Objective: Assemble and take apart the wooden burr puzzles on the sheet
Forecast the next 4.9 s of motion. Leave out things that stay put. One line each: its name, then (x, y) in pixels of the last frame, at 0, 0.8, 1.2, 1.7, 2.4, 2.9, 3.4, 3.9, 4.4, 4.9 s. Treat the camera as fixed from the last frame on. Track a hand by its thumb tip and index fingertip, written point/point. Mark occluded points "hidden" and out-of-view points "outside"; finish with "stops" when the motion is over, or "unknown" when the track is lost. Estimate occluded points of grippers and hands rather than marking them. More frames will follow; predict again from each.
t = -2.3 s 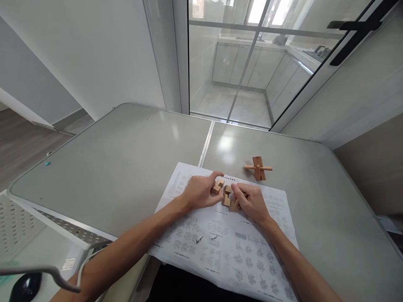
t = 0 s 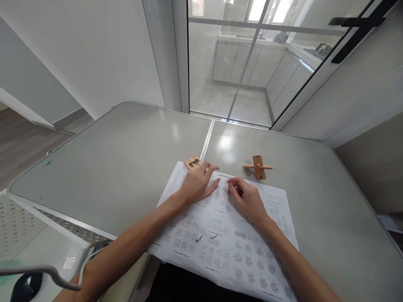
left hand: (219, 180)/(217, 170) (222, 193)/(228, 185) stops
right hand: (231, 186)/(228, 187) (230, 186)/(227, 187) (230, 186)/(227, 187) (230, 186)/(228, 188) (230, 187)/(227, 187) (232, 182)/(230, 184) (239, 176)/(237, 178) (246, 171)/(243, 174) (250, 169)/(245, 173) (258, 166)/(250, 172)

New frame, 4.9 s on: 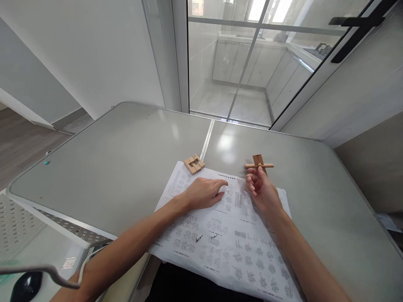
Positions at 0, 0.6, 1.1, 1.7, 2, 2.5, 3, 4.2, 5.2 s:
flat wooden slat with side notch: (259, 165) (259, 165) (258, 164) (248, 165) (243, 168) (228, 179) (225, 181) stops
flat wooden slat with side notch: (259, 165) (259, 165) (258, 164) (248, 165) (243, 168) (228, 180) (224, 180) stops
flat wooden slat with closed slot: (259, 165) (259, 165) (258, 164) (248, 165) (243, 168) (228, 179) (223, 178) stops
left hand: (222, 193)/(226, 186) (222, 193)/(226, 187) (222, 193)/(226, 187) (222, 192)/(226, 186) (222, 180)/(220, 174) (225, 182)/(227, 164) (231, 192)/(227, 167) (231, 197)/(226, 165) (231, 199)/(227, 168)
right hand: (258, 166)/(250, 171) (261, 166)/(255, 171) (257, 168)/(256, 173) (246, 170)/(247, 182) (243, 175)/(247, 189) (229, 191)/(235, 199) (228, 189)/(226, 191) (233, 183)/(227, 180) (232, 182)/(228, 181)

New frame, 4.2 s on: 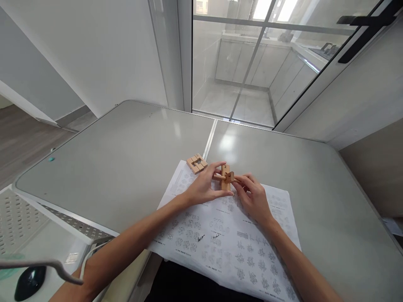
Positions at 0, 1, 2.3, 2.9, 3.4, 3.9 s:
flat wooden slat with side notch: (227, 178) (227, 179) (230, 182) (231, 183) (233, 182) (235, 175)
left hand: (234, 196)/(229, 164) (233, 199)/(230, 167) (233, 203)/(233, 168) (233, 205)/(232, 168) (233, 201)/(230, 167) (233, 193)/(224, 161)
right hand: (235, 182)/(230, 180) (235, 182)/(230, 181) (240, 181)/(241, 192) (239, 181)/(243, 195) (242, 179)/(246, 193) (238, 183)/(232, 180)

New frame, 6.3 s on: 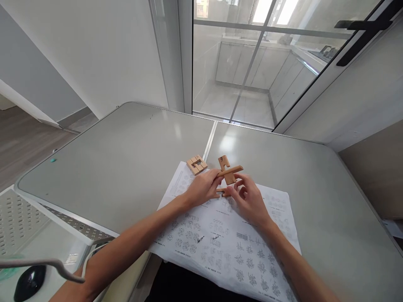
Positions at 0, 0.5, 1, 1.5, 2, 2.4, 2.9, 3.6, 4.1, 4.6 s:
flat wooden slat with side notch: (223, 192) (223, 193) (223, 193) (223, 193) (223, 193) (223, 193) (223, 193) (223, 198) (224, 199) (211, 191)
flat wooden slat with side notch: (227, 169) (231, 176) (231, 179) (228, 177) (227, 177) (223, 177) (224, 180) (225, 191) (229, 192) (214, 170)
flat wooden slat with closed slot: (230, 171) (232, 178) (231, 180) (241, 184) (240, 186) (249, 186) (231, 183) (227, 186) (229, 187) (218, 178)
left hand: (222, 177)/(219, 184) (226, 186)/(226, 192) (220, 171)/(220, 187) (223, 168)/(218, 181) (219, 165)/(215, 177) (216, 162)/(213, 175) (224, 177)/(225, 180) (232, 206)/(231, 180) (233, 204)/(236, 194) (218, 181)/(222, 177)
right hand: (230, 187)/(230, 179) (236, 186)/(235, 174) (240, 185)/(233, 178) (242, 184)/(239, 183) (243, 184)/(239, 181) (248, 178)/(241, 178) (232, 185)/(228, 179) (233, 185)/(225, 182) (239, 181)/(236, 176) (237, 181)/(236, 178)

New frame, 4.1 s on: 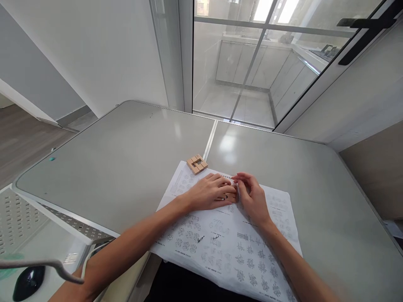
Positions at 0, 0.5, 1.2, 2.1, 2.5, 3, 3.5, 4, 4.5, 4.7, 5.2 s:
light notched wooden block: (193, 166) (193, 166) (193, 166) (193, 166) (193, 166) (193, 166) (193, 166) (193, 166) (193, 166) (193, 161) (189, 159)
light notched wooden block: (198, 164) (198, 164) (198, 164) (198, 164) (198, 164) (198, 164) (198, 164) (198, 164) (198, 164) (197, 157) (193, 155)
light notched wooden block: (202, 162) (202, 162) (202, 162) (202, 162) (202, 162) (202, 162) (202, 162) (202, 162) (202, 162) (203, 151) (199, 150)
flat wooden slat with side notch: (225, 199) (212, 190) (199, 181) stops
flat wooden slat with side notch: (230, 192) (214, 169) (210, 172) stops
flat wooden slat with closed slot: (230, 186) (218, 177) (205, 166) stops
left hand: (233, 204)/(236, 194) (219, 180)/(223, 176) (227, 198)/(231, 201) (226, 202)/(226, 207) (225, 203)/(223, 208) (223, 202)/(223, 207) (223, 202)/(222, 208) (224, 202)/(225, 206) (204, 161)/(200, 149) (203, 164)/(197, 150) (200, 159)/(193, 148)
right hand: (239, 181)/(236, 176) (238, 181)/(236, 177) (236, 182)/(232, 181) (232, 186)/(226, 190) stops

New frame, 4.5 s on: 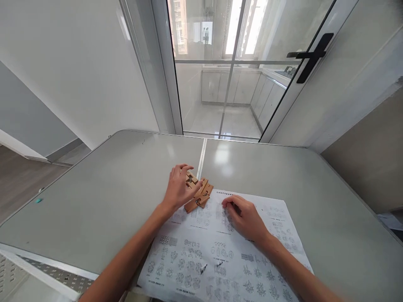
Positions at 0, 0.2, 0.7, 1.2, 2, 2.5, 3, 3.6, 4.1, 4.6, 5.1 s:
light notched wooden block: (189, 184) (189, 183) (185, 181) (184, 180) (216, 224) (209, 209) (204, 203) (204, 203) hidden hidden hidden
light notched wooden block: (191, 180) (192, 180) (188, 178) (187, 177) (224, 223) (215, 208) (211, 203) (214, 203) (212, 198) (215, 198) (215, 202)
light notched wooden block: (195, 178) (194, 177) (191, 175) (190, 174) (233, 223) (222, 207) (218, 204) (230, 193) (233, 191) (226, 199) (221, 202)
left hand: (200, 181)/(195, 170) (199, 184)/(192, 171) (196, 179)/(188, 169) (194, 179)/(187, 168) (233, 243)/(236, 213) (224, 220)/(223, 196) (216, 219)/(214, 193) (216, 221)/(216, 189) (217, 212)/(215, 187) (219, 212)/(217, 189) (222, 212)/(216, 200)
right hand: (229, 204)/(224, 209) (229, 204)/(223, 208) (229, 204)/(223, 208) (229, 204)/(223, 208) (233, 194)/(230, 197) (225, 211)/(222, 195) (223, 215)/(219, 194) (230, 202)/(232, 184) (233, 201)/(233, 183) (226, 210)/(227, 190) (220, 211)/(226, 195)

